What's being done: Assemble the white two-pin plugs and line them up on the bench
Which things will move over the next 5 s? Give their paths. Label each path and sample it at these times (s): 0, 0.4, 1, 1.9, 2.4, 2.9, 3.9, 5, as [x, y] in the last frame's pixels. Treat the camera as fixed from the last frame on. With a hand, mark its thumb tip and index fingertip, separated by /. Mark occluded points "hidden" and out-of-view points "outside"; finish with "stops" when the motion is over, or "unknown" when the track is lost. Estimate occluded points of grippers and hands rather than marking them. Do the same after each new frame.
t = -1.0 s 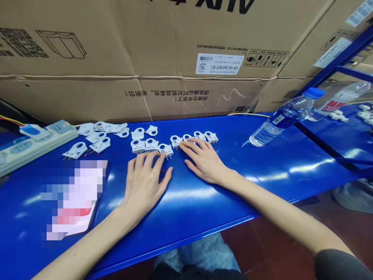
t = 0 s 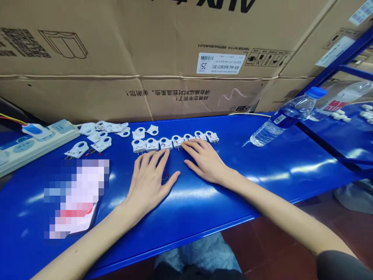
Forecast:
white two-pin plug: [152, 145] [153, 145] [166, 153] [178, 162] [178, 161] [180, 160] [177, 163] [176, 165]
small red and black wire: hidden [166, 178] hidden hidden hidden [169, 166] [173, 164] hidden
left hand: [177, 170]/[171, 150] [157, 159]/[154, 143] [161, 163]/[165, 155] [165, 175]/[166, 177] [167, 170]/[168, 171] [169, 169]/[168, 169] [170, 166]/[171, 166] [172, 169]/[173, 166]
right hand: [185, 161]/[180, 145] [185, 161]/[181, 145] [183, 165]/[178, 144] [186, 167]/[176, 155] [186, 166]/[177, 155] [187, 164]/[178, 153] [185, 167]/[176, 157] [182, 171]/[178, 164]

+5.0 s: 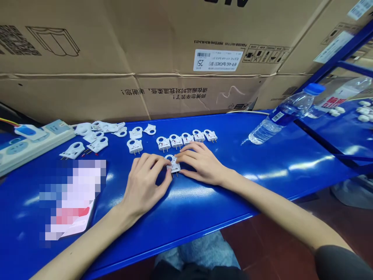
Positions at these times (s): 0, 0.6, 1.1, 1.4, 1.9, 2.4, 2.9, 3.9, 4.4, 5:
white two-pin plug: [173, 164] [166, 157] [150, 145] stops
white two-pin plug: [135, 145] [135, 145] [135, 145] [135, 145] [135, 145] [135, 145] [135, 145] [133, 146] [132, 149] [144, 152]
left hand: [170, 168]/[171, 166] [164, 164]/[164, 161] [148, 154]/[147, 148] [148, 152]/[147, 148] [147, 153]/[148, 141] [147, 154]/[145, 145] [147, 153]/[145, 146] [148, 152]/[147, 147] [143, 153]/[142, 144] [148, 159]/[148, 153]
right hand: [180, 170]/[176, 163] [180, 171]/[172, 157] [180, 170]/[172, 156] [179, 170]/[171, 157] [179, 170]/[171, 156] [179, 170]/[172, 157] [180, 170]/[171, 157] [171, 191]/[158, 173] [172, 190]/[160, 174] [174, 181]/[164, 158]

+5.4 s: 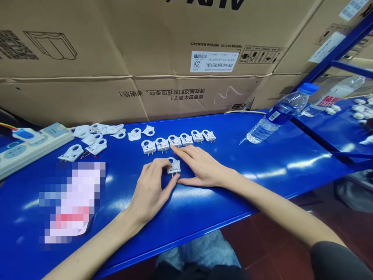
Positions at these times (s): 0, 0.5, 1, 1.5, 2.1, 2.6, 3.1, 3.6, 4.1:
left hand: [175, 174]/[173, 166] [162, 172]/[164, 171] [165, 167]/[166, 169] [169, 165]/[168, 167] [173, 162]/[168, 166] stops
right hand: [177, 182]/[170, 147] [178, 178]/[169, 153] [181, 171]/[171, 150] [180, 172]/[175, 163] [180, 173]/[176, 165] [181, 171]/[177, 166] [180, 171]/[177, 165] [180, 170]/[177, 165] [178, 169]/[177, 165]

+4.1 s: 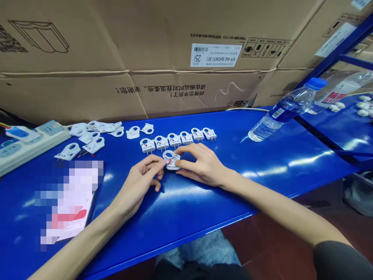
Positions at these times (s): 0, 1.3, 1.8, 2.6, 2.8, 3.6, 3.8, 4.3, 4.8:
left hand: [171, 161]/[166, 166] [171, 161]/[166, 167] [171, 162]/[167, 167] [170, 160]/[164, 167] [171, 160]/[165, 168] [172, 158]/[165, 171] [169, 158]/[164, 163] [161, 166]/[161, 164] [167, 172]/[169, 171]
right hand: [177, 169]/[176, 164] [179, 164]/[175, 156] [180, 169]/[176, 165] [177, 169]/[176, 164] [176, 170]/[178, 166] [176, 171]/[177, 168] [175, 174]/[177, 167] [174, 171]/[177, 164] [173, 173]/[175, 167]

